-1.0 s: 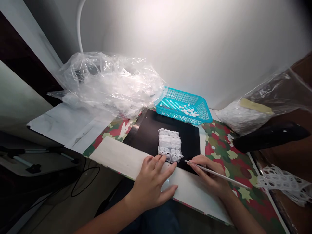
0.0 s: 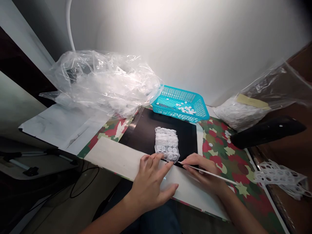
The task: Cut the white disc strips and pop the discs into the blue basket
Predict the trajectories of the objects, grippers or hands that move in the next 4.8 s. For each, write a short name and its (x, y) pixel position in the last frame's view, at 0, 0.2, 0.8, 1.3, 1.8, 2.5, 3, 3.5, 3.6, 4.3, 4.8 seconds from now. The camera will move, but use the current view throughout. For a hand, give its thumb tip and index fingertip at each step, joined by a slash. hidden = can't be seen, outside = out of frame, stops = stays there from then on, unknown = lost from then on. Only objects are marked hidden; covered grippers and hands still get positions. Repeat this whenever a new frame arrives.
white plastic disc sheet: (167, 144) (167, 144) (167, 144) (167, 145) (166, 146) (141, 146) (130, 137) hidden (151, 51) (175, 109) (172, 96)
long thin white cutting tool: (206, 172) (206, 176) (203, 190) (220, 169) (199, 144) (214, 148) (214, 148) (214, 148) (214, 148) (214, 148) hidden
blue plastic basket: (180, 104) (180, 104) (180, 104) (180, 104) (180, 104) (180, 103) (180, 123) (172, 133) (170, 135) (172, 130) (172, 130)
left hand: (177, 184)/(174, 163) (176, 183)/(174, 163) (173, 181)/(174, 164) (172, 181)/(174, 165) (158, 158)/(156, 157) (117, 115)/(119, 120) (121, 74)/(120, 91) unknown
right hand: (188, 168)/(184, 166) (187, 169)/(182, 167) (186, 168)/(177, 165) (194, 159)/(193, 160) (201, 153)/(213, 162) (186, 114)/(182, 114) (192, 140)/(187, 140) (183, 158)/(182, 160) (181, 164)/(184, 158) (200, 73)/(189, 97) (241, 68)/(228, 96)

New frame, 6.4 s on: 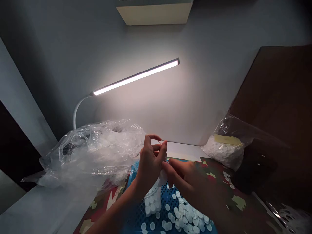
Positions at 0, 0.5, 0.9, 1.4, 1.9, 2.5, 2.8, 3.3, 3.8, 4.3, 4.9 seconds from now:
white plastic disc sheet: (156, 187) (151, 178) (155, 186) (153, 178) (153, 176) (145, 170) (152, 181) stops
left hand: (168, 142)/(161, 142) (161, 137)/(153, 136) (165, 141)/(158, 141) (159, 136)/(151, 135) (163, 138)/(159, 141) (154, 135)/(148, 144) (162, 138)/(157, 140) (160, 138)/(154, 141) (158, 136)/(153, 137) stops
right hand: (166, 164)/(173, 183) (181, 162)/(191, 190) (164, 165)/(166, 189) (172, 173)/(183, 200) (167, 168)/(172, 188) (167, 172)/(175, 189) (160, 166)/(160, 182) (157, 167)/(155, 179) (159, 163)/(155, 173) (161, 164)/(160, 174) (161, 163)/(158, 168)

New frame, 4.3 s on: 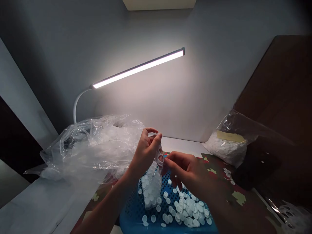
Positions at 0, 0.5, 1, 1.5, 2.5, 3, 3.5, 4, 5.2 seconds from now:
white plastic disc sheet: (154, 177) (153, 178) (156, 173) (154, 171) (151, 168) (153, 171) (151, 168) hidden (155, 174)
left hand: (162, 134)/(157, 133) (160, 132)/(156, 133) (164, 134)/(159, 141) unknown
right hand: (163, 160)/(162, 169) (164, 159)/(160, 163) (172, 170)/(173, 176) (177, 171)/(175, 173) (173, 180)/(174, 181) (170, 160)/(169, 153) (173, 162)/(171, 165) (175, 183)/(174, 188) (161, 161)/(158, 163)

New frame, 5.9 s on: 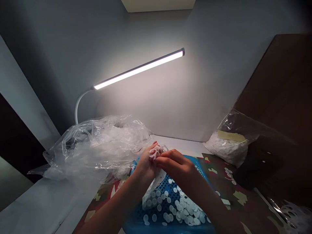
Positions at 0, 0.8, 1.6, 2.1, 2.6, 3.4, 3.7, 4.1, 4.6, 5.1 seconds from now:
white plastic disc sheet: (156, 177) (157, 177) (154, 171) (153, 166) (159, 175) (166, 176) (177, 179) (170, 179) (172, 176) (170, 169)
right hand: (163, 165)/(153, 163) (163, 168)/(158, 172) (176, 198)/(180, 213) (171, 166)/(165, 162) (170, 167)/(169, 165) (178, 146)/(182, 147) (174, 148)/(180, 165) (175, 148)/(177, 161) (177, 146)/(180, 160) (192, 137)/(198, 154)

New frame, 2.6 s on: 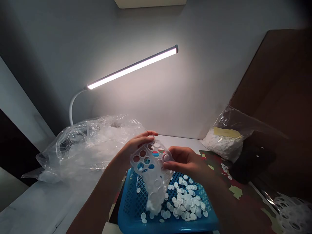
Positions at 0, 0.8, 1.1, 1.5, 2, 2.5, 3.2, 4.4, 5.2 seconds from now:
white plastic disc sheet: (154, 174) (162, 174) (172, 177) (166, 177) (168, 174) (166, 167) (149, 173) (162, 165) (158, 166)
left hand: (155, 139)/(158, 136) (165, 140)/(163, 156) (172, 145)/(171, 161) (171, 147)/(168, 159) (171, 146)/(168, 161) (162, 140)/(159, 156) (160, 140)/(157, 155) unknown
right hand: (165, 166)/(164, 163) (172, 144)/(177, 145) (169, 147)/(175, 163) (171, 146)/(173, 159) (172, 144)/(175, 158) (186, 135)/(192, 151) (167, 151)/(176, 170) (178, 143)/(179, 160) (168, 154)/(177, 169)

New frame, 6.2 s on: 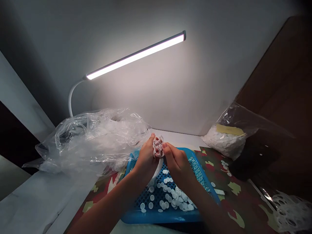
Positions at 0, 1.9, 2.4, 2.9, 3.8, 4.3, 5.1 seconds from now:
white plastic disc sheet: (158, 159) (152, 154) (145, 151) (158, 163) (161, 156) (165, 160) (149, 152)
left hand: (157, 133)/(159, 142) (148, 131)/(143, 135) (148, 126)/(144, 133) (166, 133)/(162, 145) (165, 136)/(161, 146) (170, 137)/(162, 148) (148, 127)/(147, 128)
right hand: (165, 146)/(167, 160) (185, 140)/(181, 156) (161, 163)/(171, 170) (163, 146)/(170, 160) (186, 132)/(186, 149) (173, 141)/(173, 158) (169, 146)/(162, 161)

